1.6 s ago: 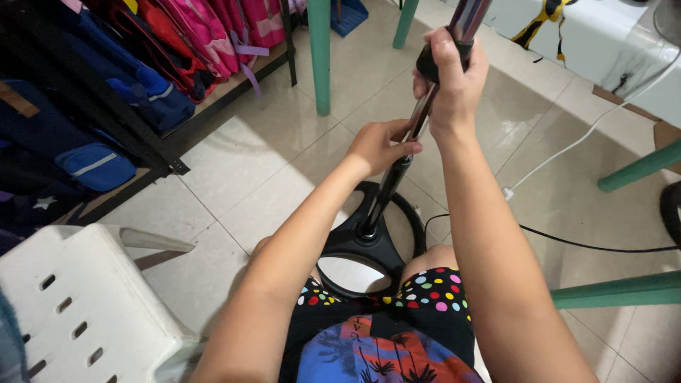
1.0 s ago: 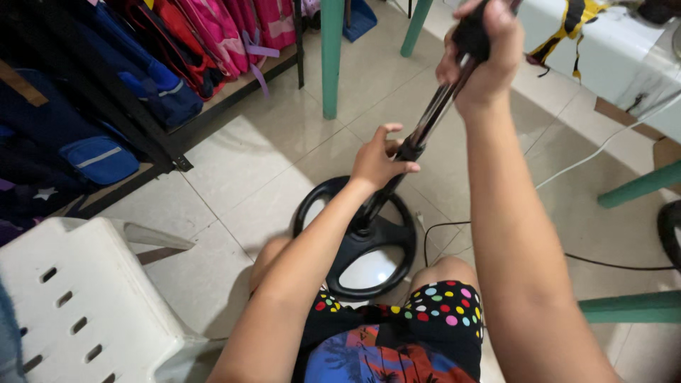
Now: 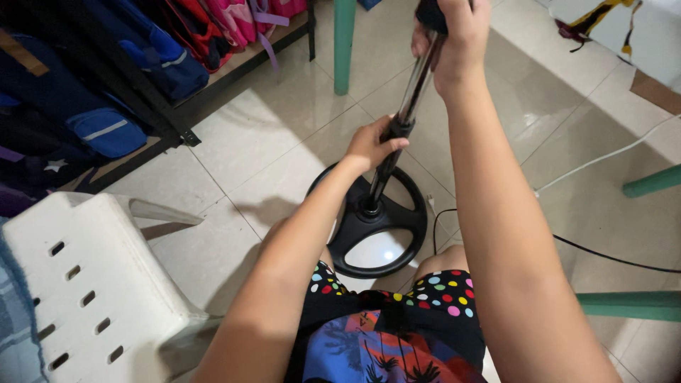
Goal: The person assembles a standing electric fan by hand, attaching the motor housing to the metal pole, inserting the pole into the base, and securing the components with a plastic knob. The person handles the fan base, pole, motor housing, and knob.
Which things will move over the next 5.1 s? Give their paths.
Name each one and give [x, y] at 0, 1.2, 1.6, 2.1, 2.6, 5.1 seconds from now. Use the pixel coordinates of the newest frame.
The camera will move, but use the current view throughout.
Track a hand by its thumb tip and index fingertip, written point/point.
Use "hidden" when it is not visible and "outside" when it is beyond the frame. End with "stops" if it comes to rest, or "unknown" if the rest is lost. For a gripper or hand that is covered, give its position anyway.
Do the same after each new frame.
black round fan base with black post: [370, 211] [369, 218] [378, 222] [370, 229] [373, 229] [378, 223]
chrome metal pole: [417, 83] [430, 113] [489, 1] [450, 83] outside [468, 64]
black plastic collar knob: [431, 14] [451, 56] [479, 38] [481, 17] [511, 22] [534, 47]
left hand: [407, 144]/[401, 117] [423, 169]/[409, 123] [459, 123]/[431, 79] [465, 108]/[445, 121] [474, 98]/[465, 59] [477, 76]/[490, 50]
right hand: outside/[431, 5] [466, 37]/[447, 28] [452, 7]/[466, 21] outside outside outside

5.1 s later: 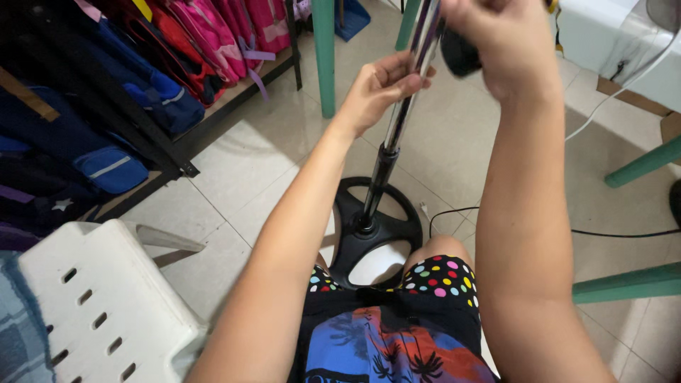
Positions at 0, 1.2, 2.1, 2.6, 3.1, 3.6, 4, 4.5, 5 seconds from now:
chrome metal pole: [413, 72] [397, 94] [395, 118] [388, 110] [385, 121] [390, 117] [383, 120] [379, 110] [384, 129]
black plastic collar knob: [460, 53] [432, 94] [425, 129] [433, 143] [429, 144] [426, 151] [428, 145] [417, 125] [407, 131]
left hand: [423, 82]/[432, 60] [421, 124]/[410, 74] [406, 137]/[398, 93] [394, 125]/[392, 96] [378, 106]/[392, 94] [405, 136]/[385, 113] [386, 134]/[399, 117] [384, 115]/[382, 98] [390, 124]/[395, 107]
right hand: [452, 2]/outside [411, 70]/[416, 32] [400, 105]/[412, 78] [407, 140]/[410, 91] [404, 134]/[408, 95] [405, 135]/[408, 103] [415, 131]/[413, 98] [391, 107]/[393, 75] [385, 115]/[389, 99]

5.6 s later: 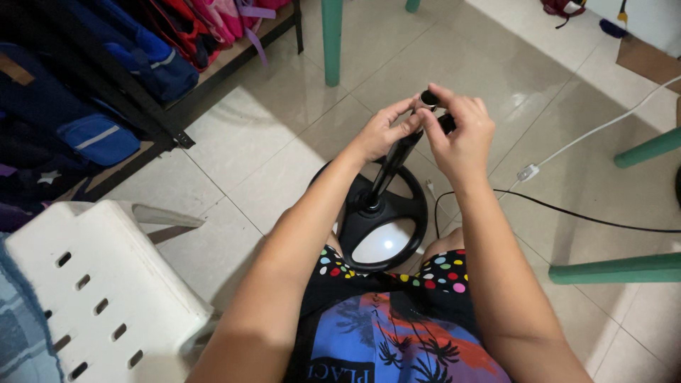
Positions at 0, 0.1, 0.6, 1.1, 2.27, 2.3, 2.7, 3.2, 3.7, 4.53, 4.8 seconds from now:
black round fan base with black post: [370, 205] [370, 202] [374, 201] [373, 194] stops
chrome metal pole: [424, 110] [427, 107] [422, 102] [422, 98] [417, 110] [418, 109] [417, 110] [413, 116] [411, 108] [406, 106] [406, 102]
black plastic collar knob: [447, 123] [449, 124] [448, 118] [447, 118] [438, 134] [438, 134] [432, 140] [426, 142] [441, 133] [418, 128] [419, 124]
left hand: [419, 119]/[422, 97] [418, 121]/[424, 102] [413, 147]/[409, 114] [416, 145]/[405, 111] [414, 143]/[409, 112] [414, 144]/[409, 113] [412, 121]/[415, 114] [409, 104]/[415, 124] [384, 97]/[404, 103] [407, 134]/[399, 101] [408, 133]/[397, 102]
right hand: [423, 112]/[434, 88] [423, 114]/[434, 90] [430, 101]/[434, 77] [429, 101]/[433, 75] [421, 119]/[423, 95] [422, 119]/[423, 95] [426, 95]/[417, 103] [420, 101]/[418, 112] [454, 87]/[428, 99] [397, 112]/[407, 95] [397, 109]/[408, 89]

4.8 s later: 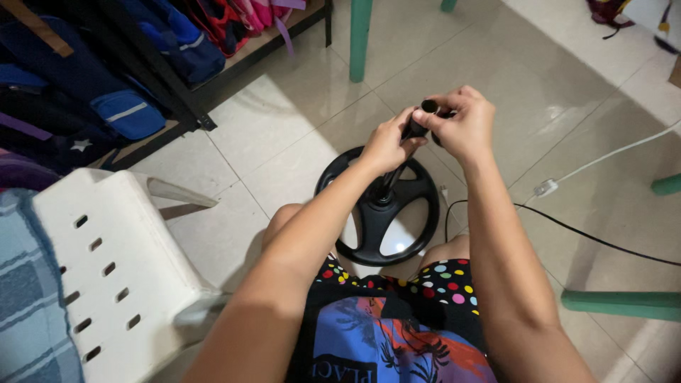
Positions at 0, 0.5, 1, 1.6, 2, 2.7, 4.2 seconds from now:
black plastic collar knob: [439, 133] [466, 139] [464, 90] [455, 90] [468, 85] [449, 98] [423, 129]
left hand: [427, 141]/[419, 107] [426, 143]/[421, 108] [422, 149]/[426, 114] [420, 150]/[425, 117] [418, 146]/[422, 117] [417, 145]/[423, 117] [411, 151]/[412, 115]
right hand: [417, 115]/[431, 96] [480, 92]/[467, 90] [450, 107]/[474, 70] [456, 96]/[470, 58] [501, 77]/[476, 77] [451, 113]/[475, 62] [420, 148]/[446, 103]

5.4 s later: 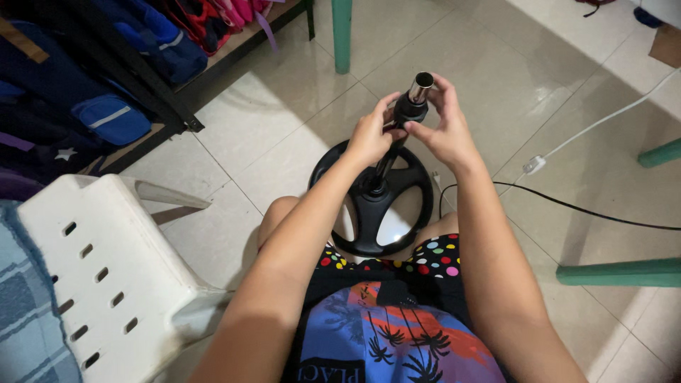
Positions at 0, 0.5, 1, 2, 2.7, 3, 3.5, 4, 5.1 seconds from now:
left hand: [404, 133]/[398, 93] [400, 133]/[399, 94] [406, 132]/[403, 100] [398, 129]/[404, 108] [403, 129]/[407, 111] [404, 130]/[405, 112] [408, 131]/[406, 113] [409, 130]/[405, 115] [408, 126]/[407, 105]
right hand: [399, 128]/[429, 75] [396, 129]/[440, 78] [415, 132]/[423, 86] [392, 118]/[422, 99] [395, 123]/[432, 94] [403, 129]/[425, 93] [405, 133]/[419, 100] [407, 131]/[417, 94] [404, 128]/[419, 92]

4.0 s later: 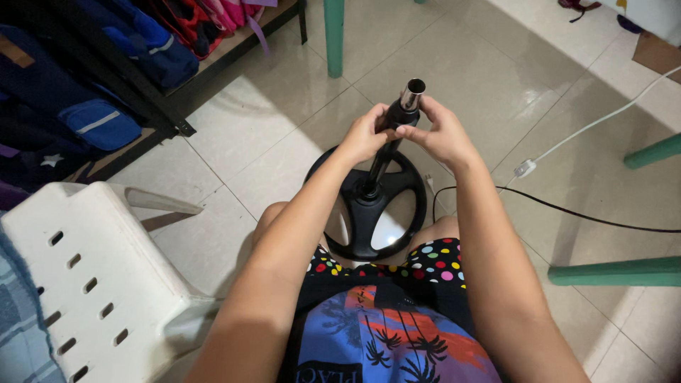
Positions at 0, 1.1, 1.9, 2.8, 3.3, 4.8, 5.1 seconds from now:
black round fan base with black post: [367, 195] [370, 191] [370, 191] [365, 193] [368, 194] [348, 201] [367, 178]
chrome metal pole: [412, 95] [412, 91] [409, 92] [410, 96] [418, 98] [390, 65] [396, 88]
black plastic collar knob: [402, 115] [404, 111] [401, 111] [401, 114] [404, 122] [372, 102] [385, 122]
left hand: [402, 131]/[397, 116] [401, 127]/[399, 107] [398, 130]/[400, 109] [405, 136]/[399, 107] [412, 143]/[403, 112] [391, 98]/[372, 77] [403, 135]/[396, 107]
right hand: [400, 132]/[409, 96] [396, 129]/[411, 93] [394, 130]/[404, 97] [395, 114]/[415, 87] [406, 108]/[405, 97] [360, 50]/[369, 71] [364, 97]/[375, 106]

